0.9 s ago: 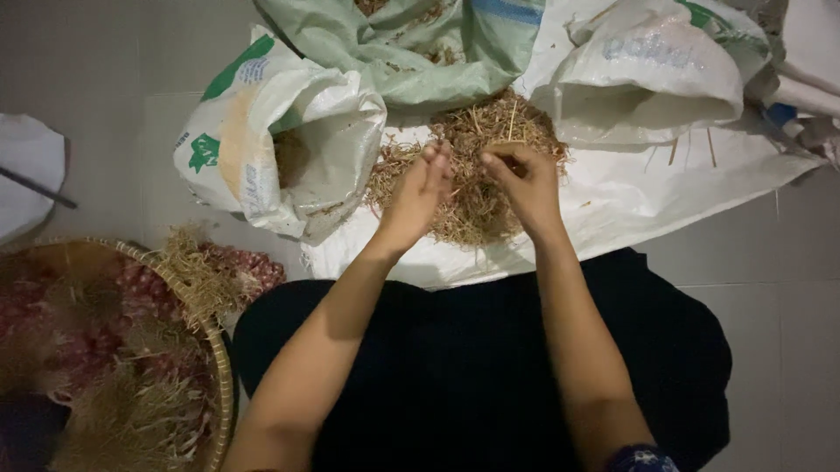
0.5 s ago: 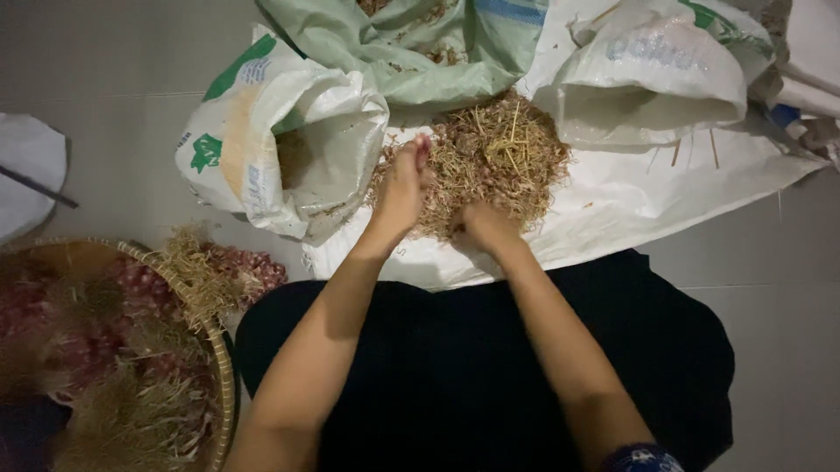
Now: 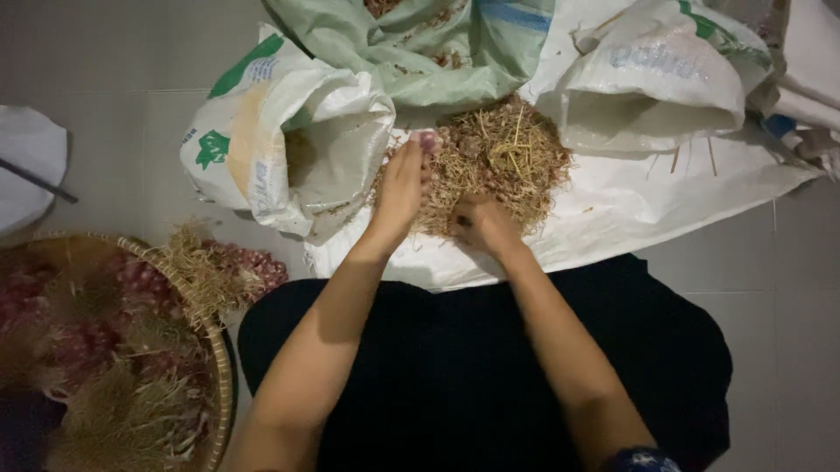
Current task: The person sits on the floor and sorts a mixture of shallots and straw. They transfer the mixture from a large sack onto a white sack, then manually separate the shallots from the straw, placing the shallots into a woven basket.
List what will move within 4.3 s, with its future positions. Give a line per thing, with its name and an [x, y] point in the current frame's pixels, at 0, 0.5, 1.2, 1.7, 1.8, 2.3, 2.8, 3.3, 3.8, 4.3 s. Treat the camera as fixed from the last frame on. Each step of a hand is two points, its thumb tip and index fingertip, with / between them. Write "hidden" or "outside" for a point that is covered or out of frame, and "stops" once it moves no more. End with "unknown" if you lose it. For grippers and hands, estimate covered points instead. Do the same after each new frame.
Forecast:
handful of small red shallots: [425, 142] [440, 146] [464, 166] [450, 161] [442, 156] [457, 162] [460, 164] [458, 165] [463, 167] [427, 143]
left hand: [412, 141]/[434, 157] [442, 157]/[457, 156] [482, 180]/[473, 156] [472, 168]/[472, 164] [468, 167]/[475, 164] [470, 178]/[476, 179] [474, 178]/[482, 174] [467, 176]/[464, 150] [475, 180]/[482, 171] [436, 149]/[449, 155]
right hand: [457, 229]/[454, 218] [484, 191]/[477, 176] [488, 186]/[490, 180] [509, 161]/[505, 151] [508, 175]/[498, 153] [485, 179]/[485, 168] [493, 172]/[490, 161] [481, 175]/[486, 162] [495, 186]/[485, 168] [473, 188]/[469, 174]

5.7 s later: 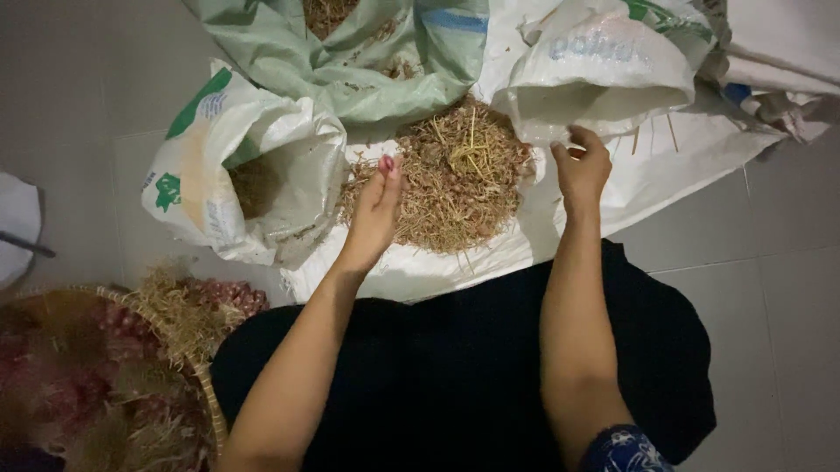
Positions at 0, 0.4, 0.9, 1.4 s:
white sack with blue lettering and green print: [606, 68] [594, 68] [591, 75] [591, 90]
left hand: [396, 169]/[404, 192] [395, 182]/[406, 179] [408, 183]/[411, 175] [403, 181]/[409, 175]
right hand: [560, 144]/[577, 126] [593, 124]/[584, 129] [571, 163]/[577, 173] [488, 197]/[490, 188]

